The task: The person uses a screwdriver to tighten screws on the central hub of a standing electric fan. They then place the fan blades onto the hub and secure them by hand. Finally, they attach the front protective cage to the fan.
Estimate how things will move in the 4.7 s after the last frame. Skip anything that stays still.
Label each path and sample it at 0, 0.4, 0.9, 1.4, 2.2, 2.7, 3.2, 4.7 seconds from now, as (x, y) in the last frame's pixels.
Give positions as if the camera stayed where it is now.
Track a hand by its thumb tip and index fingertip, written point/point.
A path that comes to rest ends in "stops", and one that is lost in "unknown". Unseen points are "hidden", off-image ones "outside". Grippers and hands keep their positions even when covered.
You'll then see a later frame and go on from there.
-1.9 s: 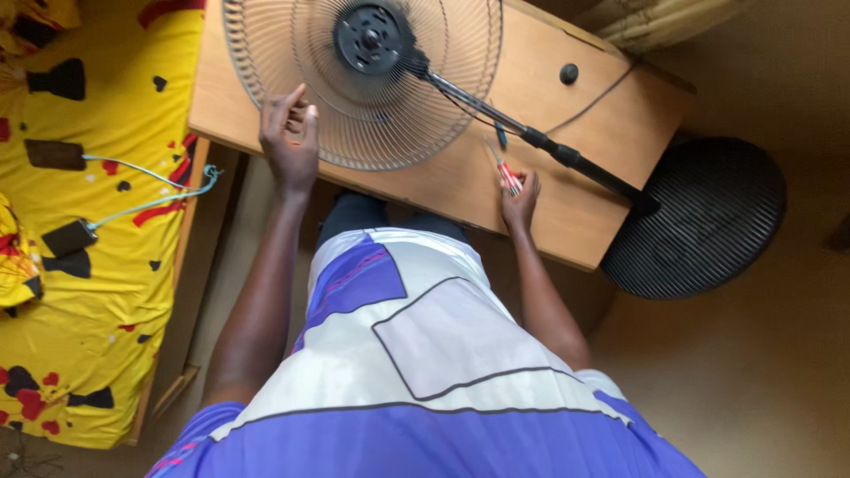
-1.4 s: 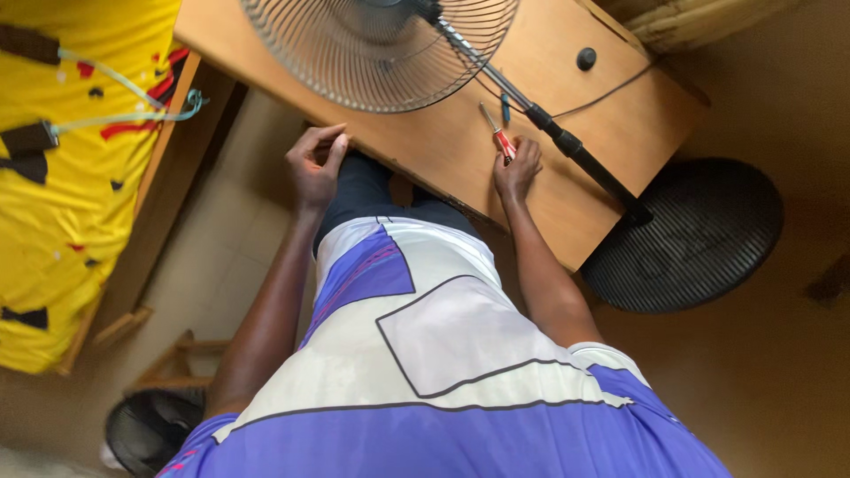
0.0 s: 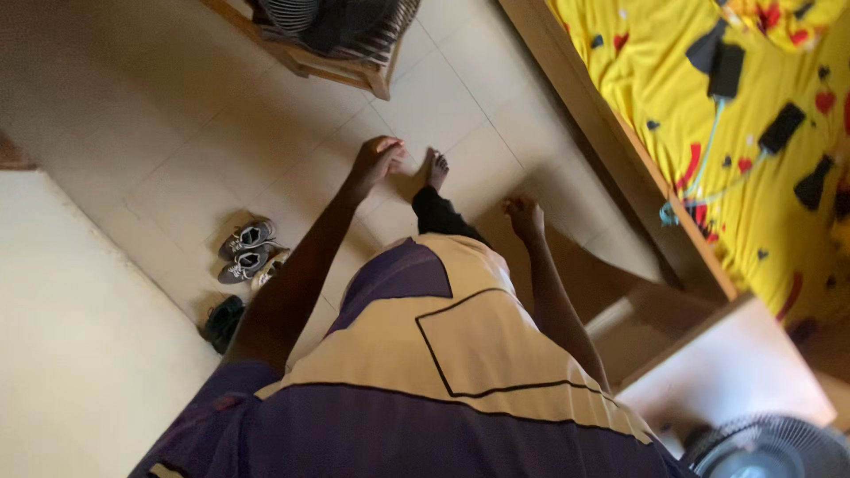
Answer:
grey three-blade fan propeller: (332, 16) (332, 16) (280, 42) (365, 26) (827, 352) outside outside outside
left hand: (402, 143)/(405, 145) (339, 128)/(329, 124) (318, 107)/(283, 81) (395, 80)/(388, 82) (654, 307)/(697, 281) (750, 401)/(800, 388) outside outside
right hand: (504, 201)/(504, 199) (450, 150)/(452, 146) (497, 123)/(495, 119) (559, 161)/(557, 156) (701, 328)/(699, 313) (779, 442)/outside outside outside

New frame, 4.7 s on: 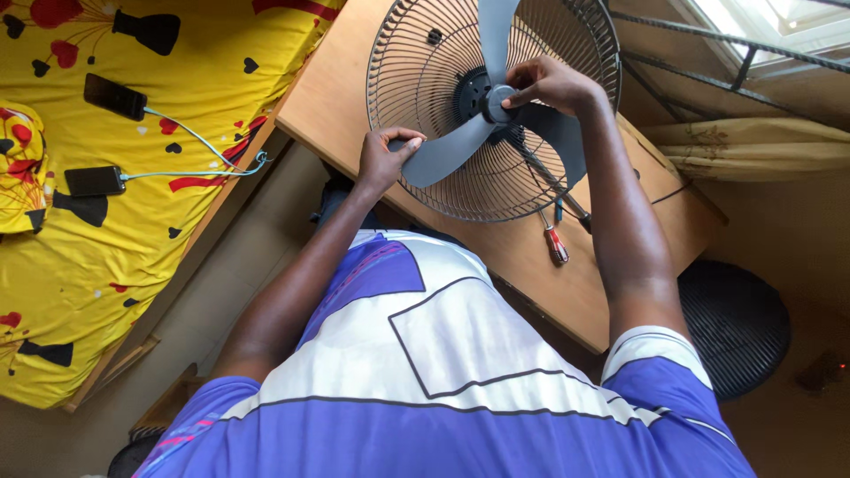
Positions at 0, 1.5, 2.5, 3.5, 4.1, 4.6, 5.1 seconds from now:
left hand: (418, 142)/(420, 139) (426, 144)/(413, 142) (489, 100)/(480, 98) (477, 77)/(470, 68) (470, 77)/(465, 72) (469, 79)/(464, 76) (460, 74)/(457, 73)
right hand: (507, 108)/(500, 95) (499, 112)/(501, 104) (505, 112)/(504, 103) (518, 106)/(521, 101) (533, 116)/(536, 113) (532, 96)/(531, 105) (530, 106)/(527, 118)

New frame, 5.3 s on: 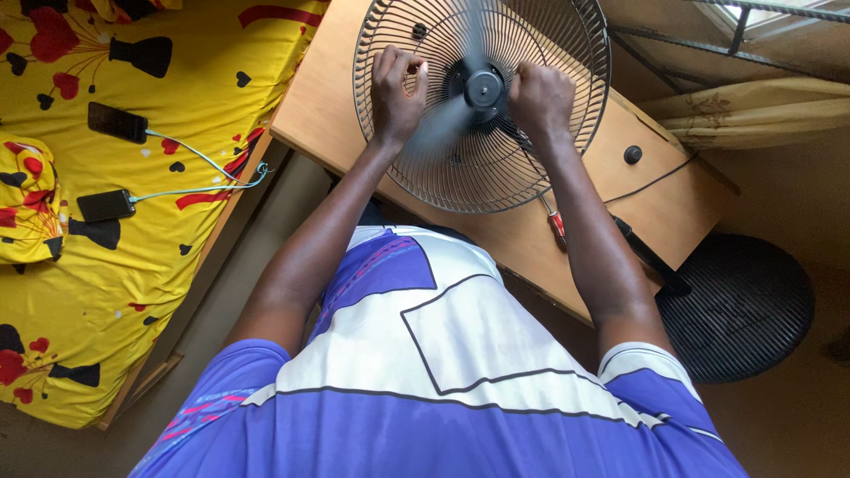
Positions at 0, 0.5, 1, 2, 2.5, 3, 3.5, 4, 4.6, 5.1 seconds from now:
grey three-blade fan propeller: (483, 89) (481, 83) (481, 83) (486, 87) (485, 81) (485, 81) (485, 81) (494, 74) (478, 79) (485, 75)
round black blade cap: (632, 154) (632, 154) (632, 154) (632, 154) (632, 154) (632, 154) (632, 154) (632, 154) (633, 146) (657, 110)
left hand: (421, 69)/(419, 67) (407, 64)/(404, 62) (375, 45)/(373, 52) (357, 54)/(354, 59) (335, 53)/(324, 45) (313, 62)/(317, 56) (423, 60)/(416, 75) (503, 74)/(504, 65) (494, 78)/(494, 70) (499, 93)/(491, 31)
right hand: (523, 74)/(520, 89) (569, 45)/(562, 50) (559, 68)/(559, 59) (523, 68)/(527, 91) (579, 46)/(575, 43) (632, 108)/(628, 116) (627, 140)/(620, 141) (638, 167)/(629, 169) (618, 146)/(640, 127) (651, 107)/(665, 105)

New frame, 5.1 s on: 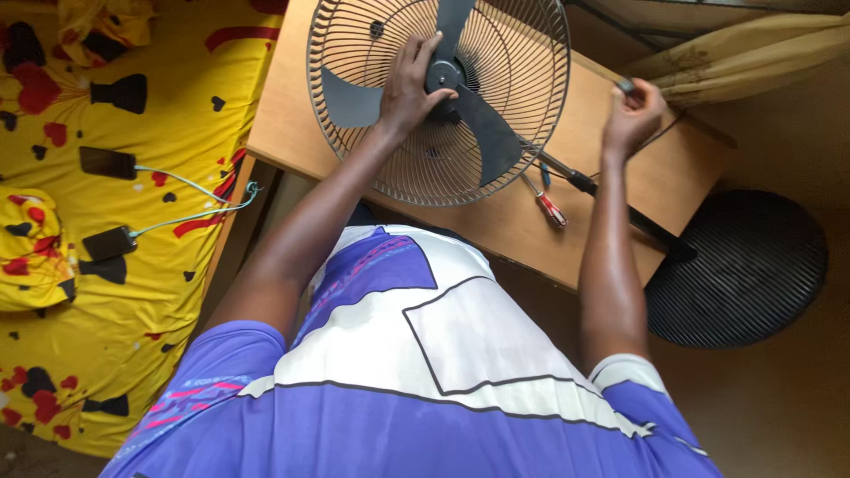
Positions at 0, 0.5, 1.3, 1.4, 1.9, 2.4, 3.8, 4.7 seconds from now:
round black blade cap: (626, 88) (441, 72) (526, 40) (513, 46) (439, 76) stops
left hand: (456, 98)/(435, 38) (445, 96)/(428, 36) (458, 98)/(431, 64) (457, 99)/(433, 65) (453, 95)/(431, 61) (451, 96)/(431, 67) stops
right hand: (619, 85)/(633, 81) (442, 87)/(447, 63) (540, 50)/(526, 41) (530, 58)/(511, 47) (447, 86)/(447, 63) (442, 93)/(441, 69) (439, 95)/(443, 68) (443, 86)/(459, 76)

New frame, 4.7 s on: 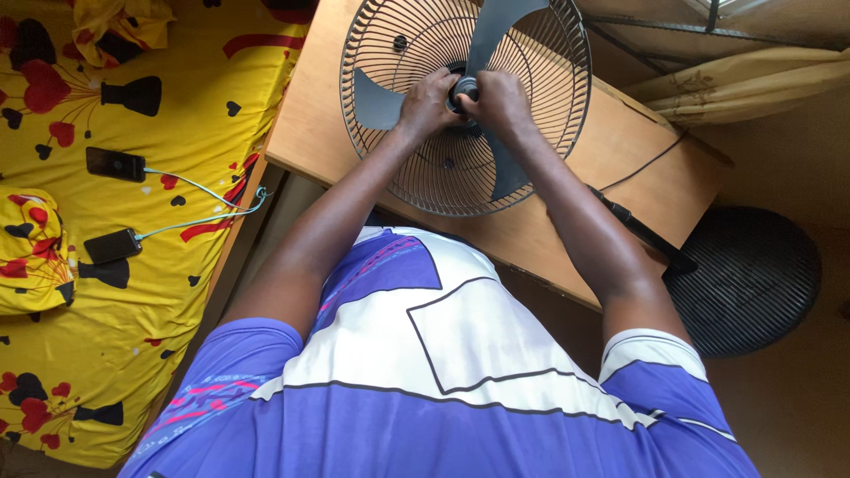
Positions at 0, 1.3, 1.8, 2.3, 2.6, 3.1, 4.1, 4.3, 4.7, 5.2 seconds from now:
right hand: (463, 99)/(480, 91) (458, 96)/(484, 100) (455, 106)/(477, 88) (454, 97)/(470, 78) (463, 112)/(462, 85) (467, 113)/(468, 88) (466, 103)/(476, 88) (464, 118)/(466, 89) (464, 116)/(479, 90) (464, 103)/(483, 86)

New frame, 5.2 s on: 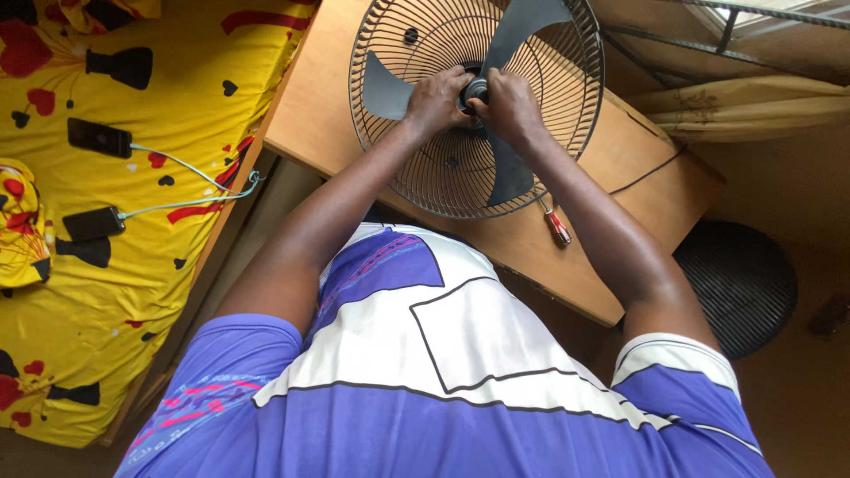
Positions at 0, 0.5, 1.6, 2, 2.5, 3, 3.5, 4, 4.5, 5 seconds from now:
grey three-blade fan propeller: (473, 94) (468, 92) (468, 96) (466, 94) (467, 94) (462, 90) (463, 85) stops
round black blade cap: (475, 92) (469, 93) (469, 94) (467, 93) (468, 92) (463, 89) (466, 81) (464, 82) (460, 73) (483, 66)
left hand: (477, 118)/(467, 84) (477, 120)/(466, 83) (475, 119)/(466, 85) (475, 119)/(466, 87) (472, 120)/(466, 85) (465, 118)/(463, 84) (465, 110)/(462, 84) (464, 109)/(459, 85) (460, 111)/(452, 86) (454, 107)/(451, 73)
right hand: (473, 100)/(494, 83) (483, 107)/(467, 78) (475, 107)/(480, 81) (472, 107)/(474, 80) (483, 109)/(457, 81) (467, 96)/(476, 81) (466, 83)/(482, 69) (465, 87)/(476, 69) (462, 79)/(460, 71) (496, 57)/(484, 59)

